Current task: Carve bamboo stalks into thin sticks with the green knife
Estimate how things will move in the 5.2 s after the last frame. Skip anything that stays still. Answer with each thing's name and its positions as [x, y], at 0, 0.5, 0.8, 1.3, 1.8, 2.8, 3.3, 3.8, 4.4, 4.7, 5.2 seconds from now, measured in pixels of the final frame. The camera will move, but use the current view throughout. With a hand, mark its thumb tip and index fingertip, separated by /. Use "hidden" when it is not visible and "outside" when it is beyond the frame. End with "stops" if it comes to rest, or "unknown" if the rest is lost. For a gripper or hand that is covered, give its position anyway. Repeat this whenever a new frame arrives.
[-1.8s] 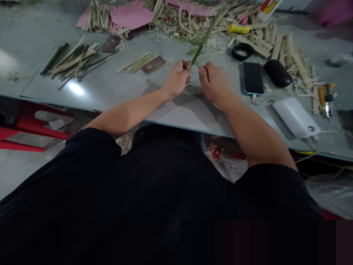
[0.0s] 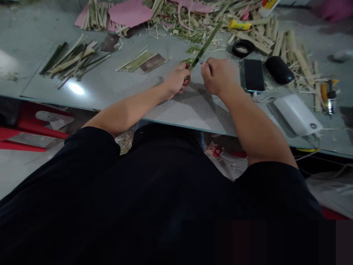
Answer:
green bamboo strip: [205, 47] [203, 45] [203, 44] [204, 41] [205, 45] [205, 48] [205, 50] [204, 52] [204, 51] [204, 51] [204, 54]
green utility knife: [207, 65] [198, 72] [199, 71] [222, 56] [202, 72] [207, 66] [202, 73] [211, 63] [209, 63] [209, 63] [204, 71]
right hand: [203, 66]/[203, 73] [192, 73]/[194, 80] [193, 70]/[196, 76] [215, 55]/[208, 68] [194, 71]/[194, 78] [198, 65]/[196, 78] [198, 70]/[199, 78] [204, 64]/[200, 74] [202, 65]/[204, 73] stops

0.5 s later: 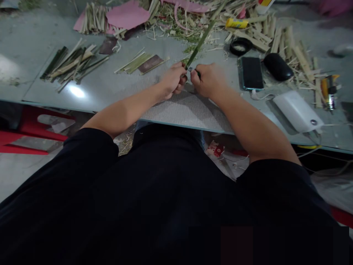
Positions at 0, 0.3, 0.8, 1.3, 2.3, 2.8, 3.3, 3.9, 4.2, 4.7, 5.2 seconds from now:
green bamboo strip: [200, 44] [200, 43] [201, 40] [202, 44] [201, 47] [202, 49] [201, 50] [201, 50] [201, 50] [201, 53] [201, 54]
green utility knife: [196, 71] [196, 70] [220, 55] [200, 71] [204, 65] [200, 72] [209, 61] [207, 61] [206, 62] [202, 70] [207, 66]
right hand: [190, 72]/[192, 79] [191, 69]/[194, 75] [212, 54]/[206, 66] [192, 71]/[192, 77] [195, 64]/[194, 77] [196, 69]/[197, 77] [201, 63]/[198, 73] [200, 64]/[202, 72] [200, 64]/[202, 73] [198, 66]/[202, 74] [202, 66]/[202, 69]

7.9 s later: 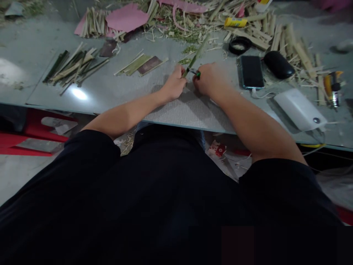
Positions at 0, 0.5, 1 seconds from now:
green bamboo strip: hidden [197, 49] [203, 59]
green utility knife: [197, 74] [196, 70] [222, 56]
right hand: [196, 77]/[197, 78] [187, 70]/[193, 74] [210, 45]/[211, 53]

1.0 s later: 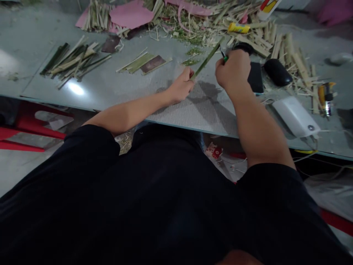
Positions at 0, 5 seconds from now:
green bamboo strip: [206, 60] [199, 53]
green utility knife: [225, 58] [197, 74]
right hand: [214, 47]/[214, 55] [192, 78]/[194, 79]

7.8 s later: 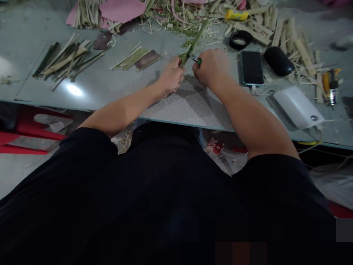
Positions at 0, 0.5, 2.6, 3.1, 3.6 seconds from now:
green bamboo strip: [194, 43] [197, 48] hidden [189, 32] [188, 37]
green utility knife: [198, 61] [196, 70] [196, 64] [207, 48] [209, 47]
right hand: [182, 72]/[185, 70] [189, 69]/[191, 73] [181, 71]/[184, 69] [205, 61]/[202, 39] [202, 57]/[205, 39]

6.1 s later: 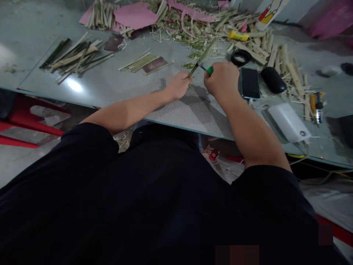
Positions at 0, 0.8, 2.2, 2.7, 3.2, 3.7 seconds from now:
green utility knife: [208, 71] [202, 74] [202, 76] [203, 72] [205, 68] [203, 76]

